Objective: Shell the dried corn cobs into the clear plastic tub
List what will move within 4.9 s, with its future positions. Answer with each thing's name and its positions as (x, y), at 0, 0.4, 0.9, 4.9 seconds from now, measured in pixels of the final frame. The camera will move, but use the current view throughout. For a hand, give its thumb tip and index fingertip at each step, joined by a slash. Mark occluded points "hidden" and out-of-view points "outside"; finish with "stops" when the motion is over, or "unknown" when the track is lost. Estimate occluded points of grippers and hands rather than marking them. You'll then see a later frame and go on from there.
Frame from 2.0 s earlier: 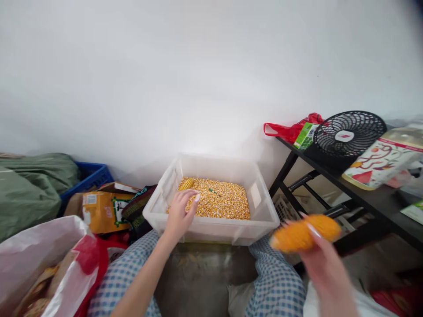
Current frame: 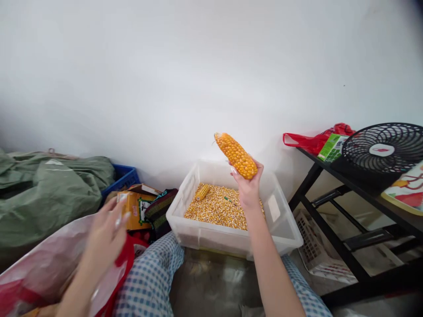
orange corn cob: (236, 156) (207, 155) (204, 153) (194, 130)
left hand: (139, 212)/(137, 197) (207, 151)/(220, 149) (196, 147)/(216, 148) (202, 146)/(195, 138)
right hand: (236, 173)/(250, 161) (221, 188)/(216, 172) (215, 185)/(214, 162) (245, 263)/(243, 241)

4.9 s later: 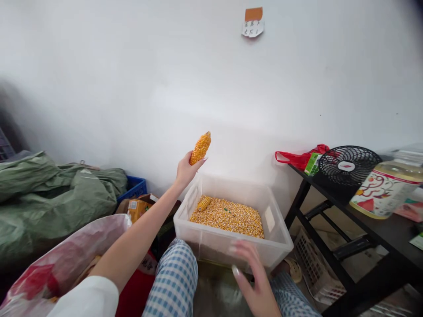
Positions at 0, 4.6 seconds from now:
orange corn cob: (200, 149) (212, 202)
left hand: (205, 160)/(200, 155) (249, 221)/(250, 227)
right hand: (235, 254)/(235, 238) (304, 260)/(322, 252)

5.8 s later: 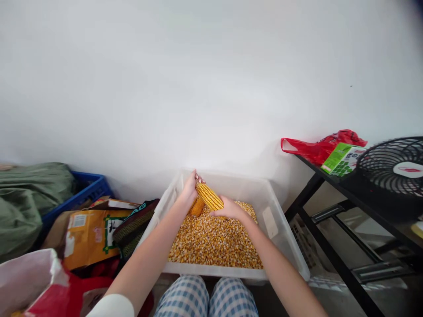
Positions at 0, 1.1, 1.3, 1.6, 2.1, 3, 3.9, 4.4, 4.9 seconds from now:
tapered yellow corn cob: (210, 197) (220, 197) (213, 199) (209, 197) (209, 201) (217, 201) (217, 196) (224, 199) (220, 194)
left hand: (197, 169)/(197, 177) (204, 195)/(206, 193) (202, 193)/(203, 191) (199, 190)/(198, 190) (200, 195)/(199, 196) (207, 190)/(208, 190) (209, 186)/(210, 185) (205, 194)/(213, 181) (225, 191)/(227, 189)
right hand: (212, 216)/(213, 200) (229, 208)/(226, 193) (219, 212)/(221, 199) (211, 211)/(216, 201) (211, 215)/(217, 205) (215, 219)/(220, 201) (212, 209)/(219, 201) (223, 213)/(229, 201) (229, 185)/(222, 189)

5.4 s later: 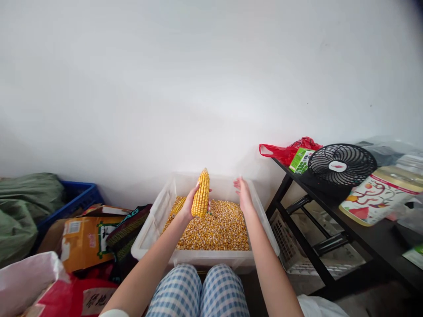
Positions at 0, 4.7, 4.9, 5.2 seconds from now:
tapered yellow corn cob: (201, 195) (180, 220) stops
left hand: (199, 185)/(213, 192) (174, 223)/(179, 211) (201, 223)/(208, 220) (221, 199)/(221, 192)

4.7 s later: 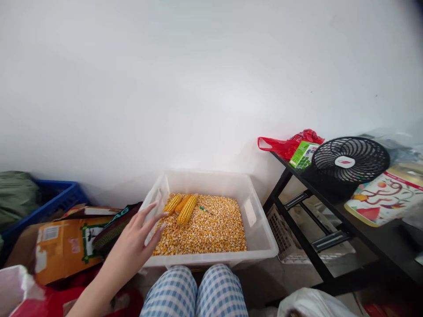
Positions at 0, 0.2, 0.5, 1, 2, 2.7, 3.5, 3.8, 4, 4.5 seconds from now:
long yellow corn cob: hidden hidden (221, 182) (209, 177) (204, 201) (193, 206) (200, 213) (213, 208) (212, 202) (200, 203)
left hand: (164, 230)/(169, 215) (196, 229)/(203, 224) (217, 200)/(218, 192) (197, 189)/(197, 180) (186, 215)/(183, 209) (174, 200)/(173, 201) (161, 183)/(157, 201) unknown

